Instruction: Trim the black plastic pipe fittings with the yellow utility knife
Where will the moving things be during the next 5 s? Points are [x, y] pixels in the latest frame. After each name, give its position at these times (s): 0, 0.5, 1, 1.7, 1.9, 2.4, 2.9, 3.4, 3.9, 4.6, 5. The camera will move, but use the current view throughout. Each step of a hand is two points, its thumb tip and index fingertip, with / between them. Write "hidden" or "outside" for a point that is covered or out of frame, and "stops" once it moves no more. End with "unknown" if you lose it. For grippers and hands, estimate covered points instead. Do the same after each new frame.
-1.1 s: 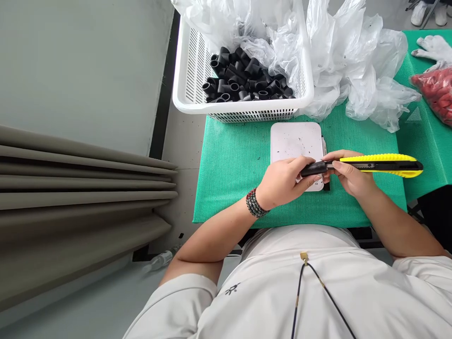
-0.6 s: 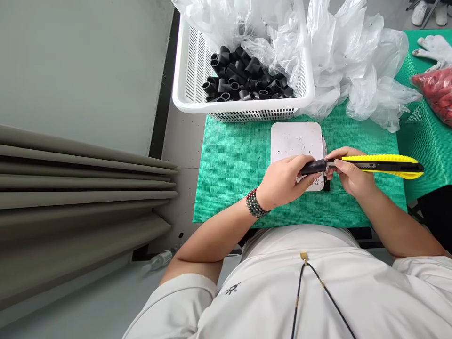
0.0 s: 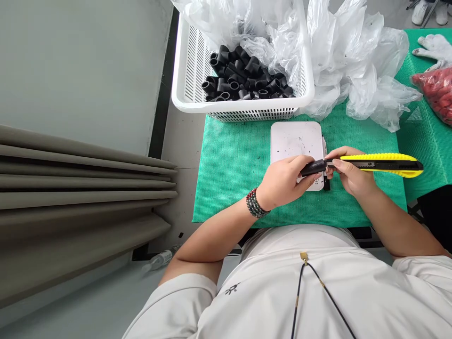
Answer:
yellow and black utility knife: [378, 165] [376, 165] [372, 167] [369, 172] [369, 172] [365, 175] [369, 171] [370, 168] [370, 168] [367, 165] [365, 166]
left hand: [319, 175]/[312, 166] [318, 176]/[313, 167] [317, 177]/[311, 170] [319, 179]/[311, 171] [318, 181]/[311, 170] [318, 183]/[313, 170] [314, 180]/[317, 169] stops
right hand: [332, 160]/[326, 159] [329, 160]/[324, 160] [323, 162]/[320, 164] [317, 168]/[316, 167] [317, 168]/[316, 168] [314, 172]/[315, 171] [318, 171]/[319, 172] [322, 168]/[322, 171] [321, 170]/[320, 173] [317, 171]/[315, 173] [315, 172]/[315, 173]

